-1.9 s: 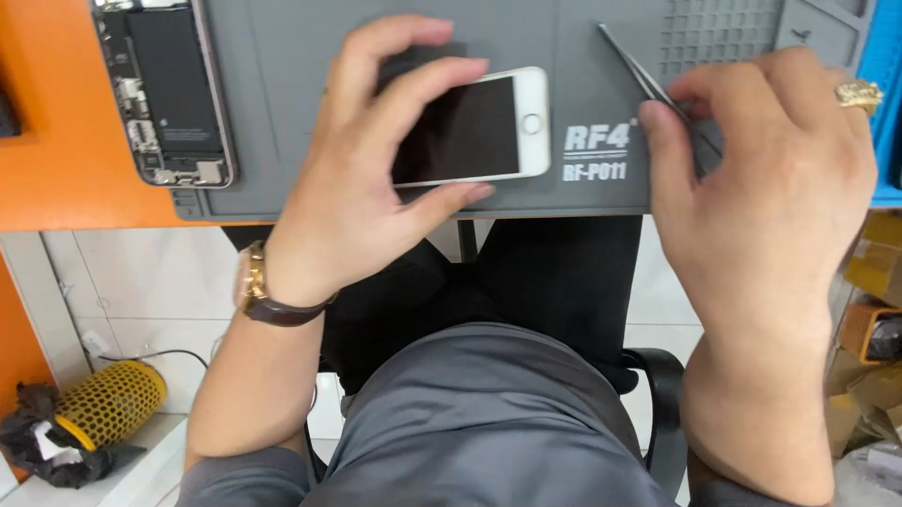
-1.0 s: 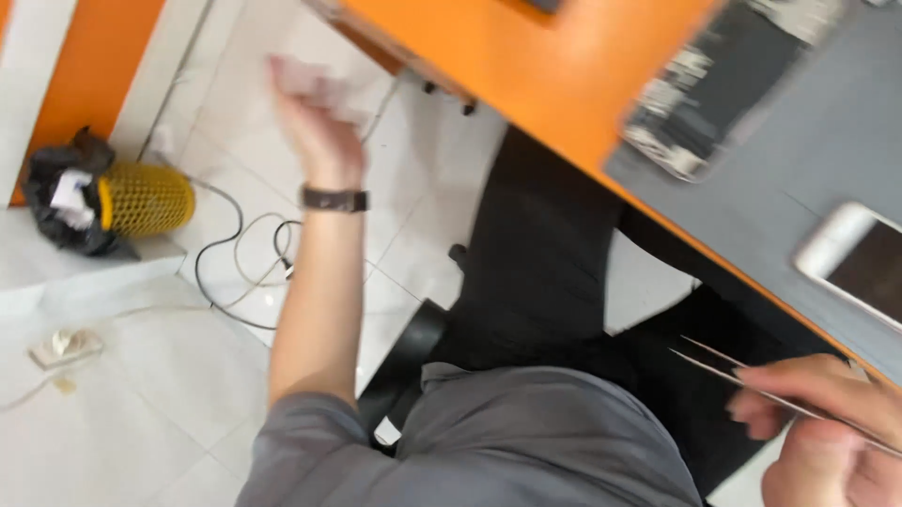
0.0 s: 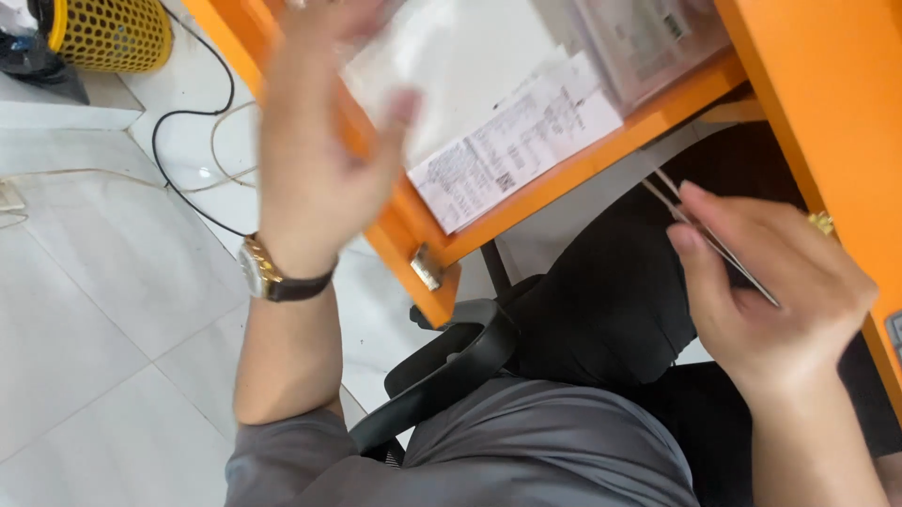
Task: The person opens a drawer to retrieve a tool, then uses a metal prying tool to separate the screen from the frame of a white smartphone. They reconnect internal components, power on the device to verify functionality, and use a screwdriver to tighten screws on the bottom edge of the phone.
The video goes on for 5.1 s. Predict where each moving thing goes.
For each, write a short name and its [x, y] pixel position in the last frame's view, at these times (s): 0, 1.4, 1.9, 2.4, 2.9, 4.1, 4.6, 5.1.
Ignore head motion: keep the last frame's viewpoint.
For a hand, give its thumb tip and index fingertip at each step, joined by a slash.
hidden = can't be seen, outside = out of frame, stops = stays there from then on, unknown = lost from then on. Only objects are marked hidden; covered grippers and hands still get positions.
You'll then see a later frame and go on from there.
metal tweezers: [712, 237] [627, 84] [627, 86] [723, 417] outside outside outside outside
orange drawer: [472, 113] [472, 113] [472, 113] [443, 110] outside hidden hidden hidden
small shiny sticker: hidden hidden hidden [681, 318] hidden outside outside outside
left hand: [405, 83]/[388, 12] [467, 104]/[430, 68] [458, 90]/[423, 66] [498, 73]/[474, 46] outside outside outside outside
right hand: [678, 212]/[688, 195] [656, 105]/[636, 89] [639, 88]/[642, 116] [704, 428]/[749, 444] outside outside outside outside

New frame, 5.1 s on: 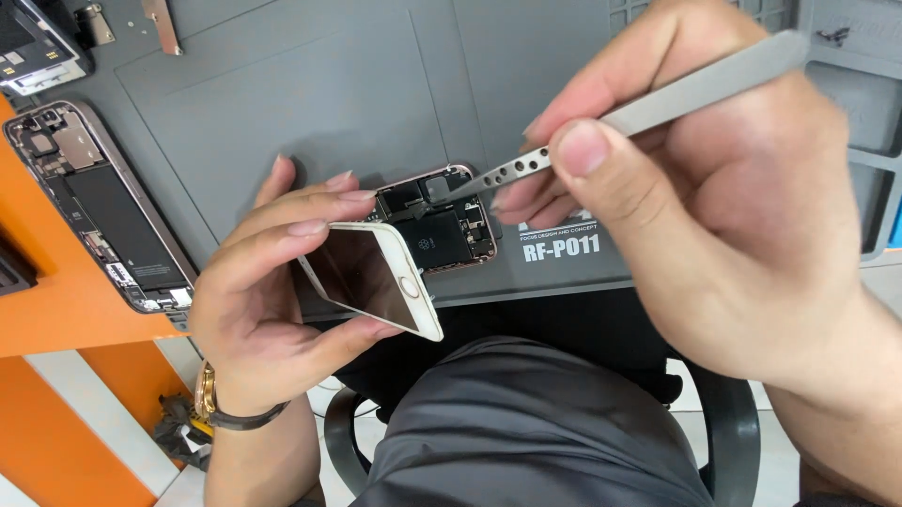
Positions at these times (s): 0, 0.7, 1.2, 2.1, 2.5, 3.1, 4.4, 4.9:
white and pink smartphone: [388, 256] [386, 260] [379, 262] [377, 258] [378, 257] [378, 257] [362, 267] [388, 251]
metal tweezers: [620, 124] [598, 171] [494, 326] [567, 218] [573, 218] [577, 210] hidden [615, 328]
left hand: [385, 326]/[318, 231] [387, 327]/[321, 235] [388, 324]/[324, 238] [386, 323]/[309, 233] [387, 323]/[316, 232] [388, 323]/[313, 232] [404, 316]/[338, 233] [420, 284]/[380, 221]
right hand: [610, 193]/[592, 193] [546, 159]/[541, 169] [502, 341]/[500, 339] [470, 215]/[464, 195] [477, 211]/[485, 204] [481, 210]/[490, 202] unknown

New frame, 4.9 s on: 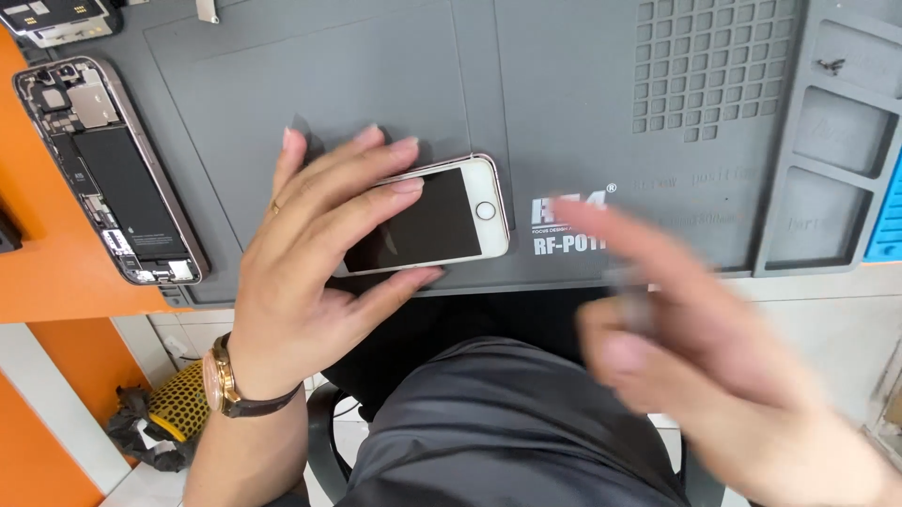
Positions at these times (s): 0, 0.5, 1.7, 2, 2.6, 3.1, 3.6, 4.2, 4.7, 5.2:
white and pink smartphone: [419, 218] [410, 217] [386, 295] [391, 289] [432, 349] [429, 338] [452, 325] [487, 319] [491, 319] [506, 320]
metal tweezers: [634, 307] [577, 302] [688, 414] [669, 370] [649, 470] outside [630, 490] [649, 473] [646, 462] [669, 465]
left hand: [439, 260]/[411, 190] [428, 277]/[341, 154] [417, 365]/[407, 238] [427, 347]/[410, 247] [392, 487]/[475, 280] [417, 430]/[406, 439] [387, 440]/[374, 416] [374, 443]/[375, 441] [370, 448]/[373, 441] [375, 443]/[369, 437]
right hand: [606, 345]/[560, 204] [554, 339]/[527, 213] [729, 451]/[714, 410] [672, 389]/[667, 339] [628, 485]/[599, 426] outside outside/[619, 476] outside/[642, 452] outside/[650, 440] outside/[666, 420]

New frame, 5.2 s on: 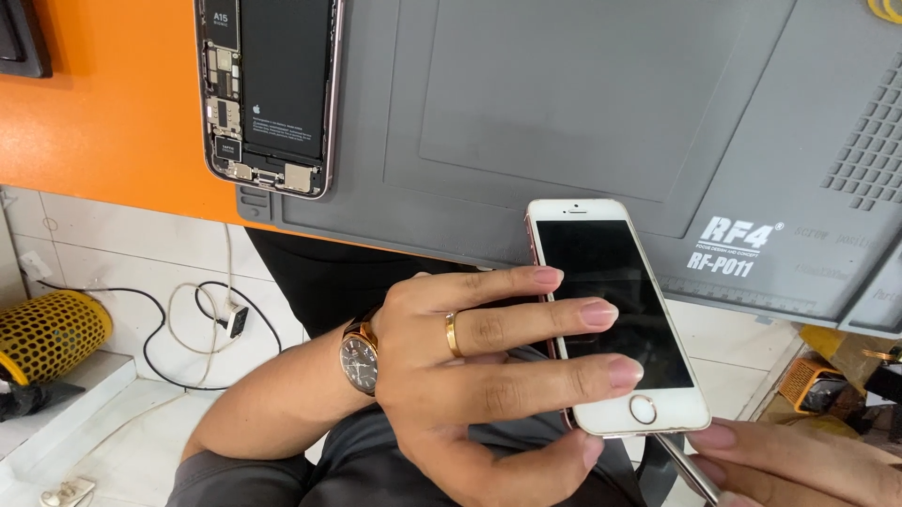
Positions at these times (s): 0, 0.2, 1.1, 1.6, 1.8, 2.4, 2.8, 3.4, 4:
metal tweezers: [693, 475] [686, 477] [684, 473] [680, 471] [682, 471] [674, 467] stops
left hand: [582, 413]/[601, 405] [584, 416]/[602, 394] [596, 422]/[612, 396] [598, 421]/[614, 395] [598, 417]/[614, 398] [595, 423]/[603, 433] [593, 421]/[601, 416] [597, 424]/[607, 397] [595, 422]/[608, 399]
right hand: outside/[697, 434] outside/[695, 438] outside/[675, 460] [714, 503]/[675, 457] outside/[683, 471] outside/[684, 475] outside/[699, 468] outside/[695, 468] outside/[694, 462]

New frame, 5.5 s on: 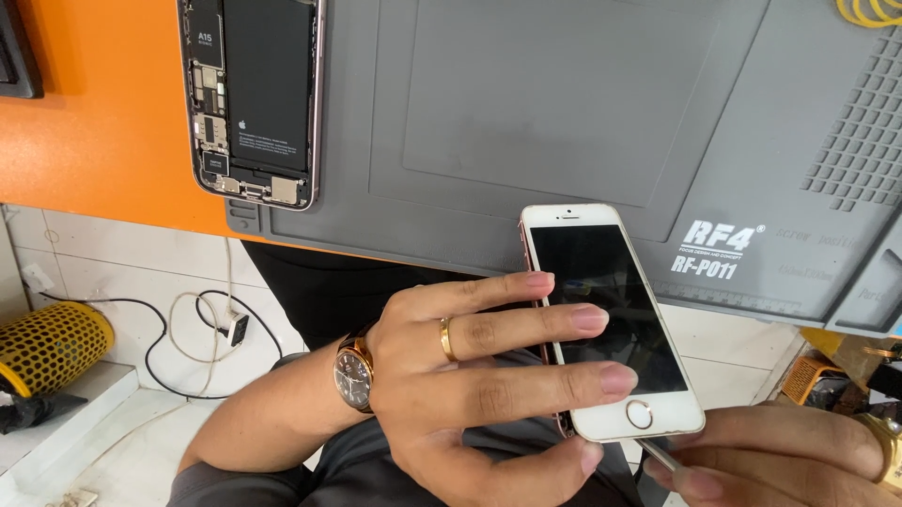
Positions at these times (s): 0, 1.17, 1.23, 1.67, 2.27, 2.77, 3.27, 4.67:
white and pink smartphone: [609, 321] [605, 320] [606, 320] [612, 315] [634, 323] [628, 379] [627, 395] [633, 378]
left hand: [588, 424]/[593, 393] [581, 424]/[592, 392] [579, 424]/[592, 390] [575, 418]/[594, 417] [661, 436]/[677, 437] [596, 382]/[613, 336] [614, 419]/[627, 377] [627, 426]/[605, 316]

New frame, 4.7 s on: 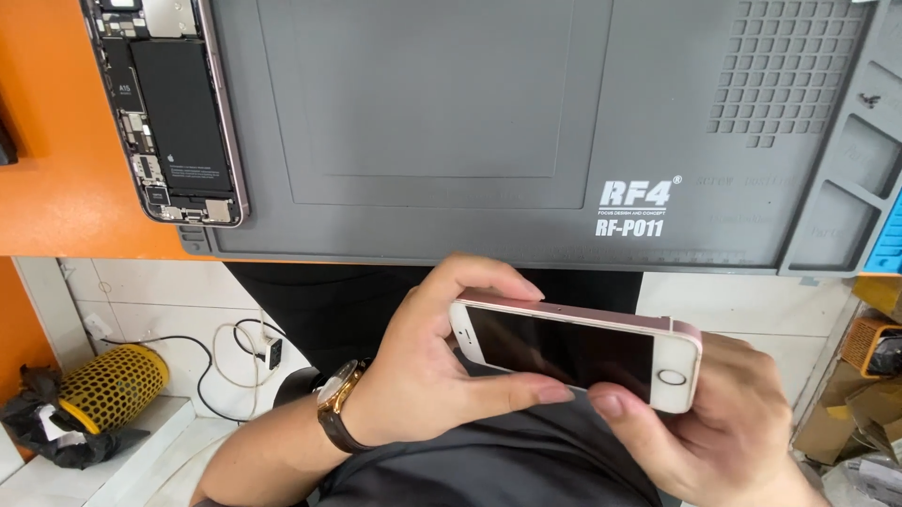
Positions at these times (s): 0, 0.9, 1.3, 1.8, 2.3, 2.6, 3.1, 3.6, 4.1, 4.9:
white and pink smartphone: [571, 351] [585, 416] [596, 316] [474, 340] [506, 373] [489, 359] [504, 398] [489, 385] [516, 366] [514, 358]
left hand: [558, 397]/[525, 292] [560, 415]/[579, 395] [508, 486]/[542, 273] [478, 462]/[418, 249] [495, 473]/[490, 309] [504, 461]/[440, 329] [500, 416]/[550, 347] [501, 484]/[449, 341] [504, 468]/[457, 320] [516, 447]/[457, 345]
right hand: [609, 390]/[627, 376] [595, 433]/[627, 434] [662, 371]/[614, 387] [539, 430]/[484, 455] [603, 416]/[548, 367] [558, 408]/[580, 378] [514, 407]/[538, 421] [584, 448]/[564, 353] [529, 387]/[529, 419] [532, 414]/[555, 365]

